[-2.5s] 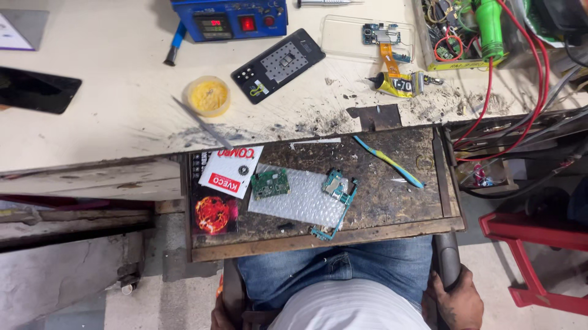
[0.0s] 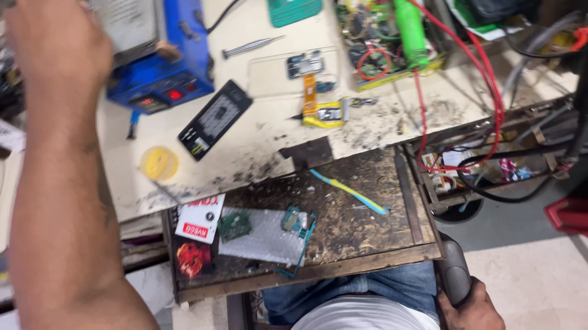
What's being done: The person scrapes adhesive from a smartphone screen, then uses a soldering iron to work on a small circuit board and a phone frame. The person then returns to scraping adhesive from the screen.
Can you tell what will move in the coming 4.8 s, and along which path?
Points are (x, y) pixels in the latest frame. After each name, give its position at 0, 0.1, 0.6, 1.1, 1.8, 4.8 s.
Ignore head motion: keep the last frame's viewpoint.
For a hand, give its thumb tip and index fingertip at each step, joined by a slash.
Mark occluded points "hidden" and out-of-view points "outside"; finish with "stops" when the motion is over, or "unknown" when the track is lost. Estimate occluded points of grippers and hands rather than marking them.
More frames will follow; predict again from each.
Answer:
smartphone screen with adhesive residue: hidden hidden (221, 169) (301, 203) (304, 260) (357, 203)
left hand: outside (84, 23)/(68, 24) (196, 172)/(236, 144) (266, 194)/(311, 166) (292, 227)/(327, 186) (334, 213)/(377, 191)
right hand: (436, 288)/(474, 271) (433, 285)/(473, 268) (478, 265)/(510, 250) (284, 251)/(307, 183) (221, 238)/(233, 155) unknown

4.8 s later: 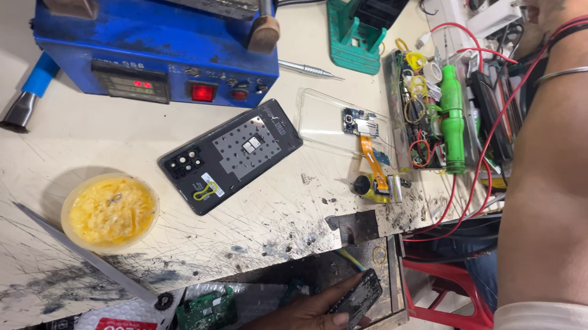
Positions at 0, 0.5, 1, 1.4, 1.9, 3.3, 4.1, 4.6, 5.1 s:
smartphone screen with adhesive residue: (356, 299) (356, 298) (345, 316) outside outside (282, 318) (284, 314) (283, 310) (284, 308)
green rotary glue remover tool with red cord: (453, 112) (453, 112) (453, 112) (431, 94) (456, 189) (324, 313) (322, 307) stops
left hand: (347, 316)/(363, 281) (348, 322)/(360, 278) (342, 326)/(356, 276) outside/(352, 281) (305, 316)/(343, 280) (241, 317)/(308, 296) (243, 309)/(307, 290) (242, 306)/(305, 291) (241, 304)/(304, 293)

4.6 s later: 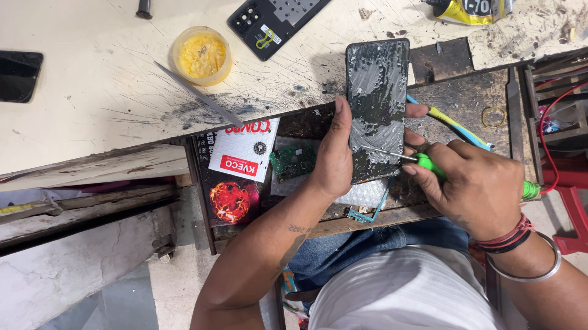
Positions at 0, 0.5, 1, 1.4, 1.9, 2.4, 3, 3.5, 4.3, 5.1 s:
smartphone screen with adhesive residue: (377, 110) (378, 109) (378, 109) (379, 110) (381, 110) (383, 110) (384, 111) (385, 111) (387, 113) (390, 114)
left hand: (333, 98)/(402, 98) (333, 98)/(402, 101) (331, 99)/(401, 101) (332, 100)/(403, 102) (334, 101)/(404, 101) (335, 102)/(405, 106) (339, 102)/(406, 112) (339, 101)/(408, 107) (342, 101)/(408, 112) (346, 102)/(411, 107)
right hand: (406, 168)/(435, 166) (404, 168)/(433, 165) (406, 164)/(435, 162) (403, 171)/(425, 163) (407, 162)/(438, 163) (402, 170)/(424, 158) (406, 161)/(429, 153) (404, 170)/(421, 154) (409, 167)/(428, 155) (409, 166)/(432, 156)

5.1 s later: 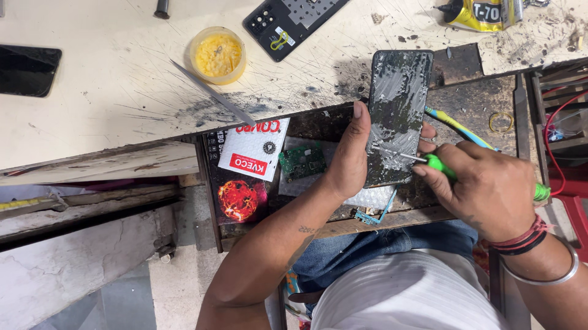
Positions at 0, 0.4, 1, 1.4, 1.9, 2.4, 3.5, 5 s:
right hand: (415, 171)/(438, 161) (421, 161)/(450, 161) (422, 162)/(447, 160) (421, 161)/(448, 160) (425, 162)/(451, 159) (415, 167)/(436, 155) (418, 167)/(439, 155) (421, 159)/(446, 154)

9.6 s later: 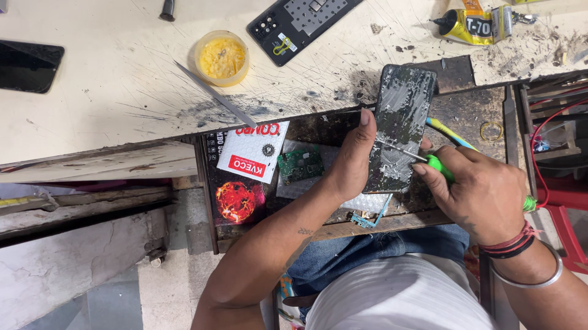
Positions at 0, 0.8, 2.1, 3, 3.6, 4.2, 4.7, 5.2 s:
right hand: (418, 167)/(440, 165) (413, 166)/(436, 157) (411, 167)/(431, 156) (412, 164)/(432, 155) (415, 175)/(426, 152) (414, 177)/(432, 166) (413, 182)/(431, 170) (414, 181)/(436, 172)

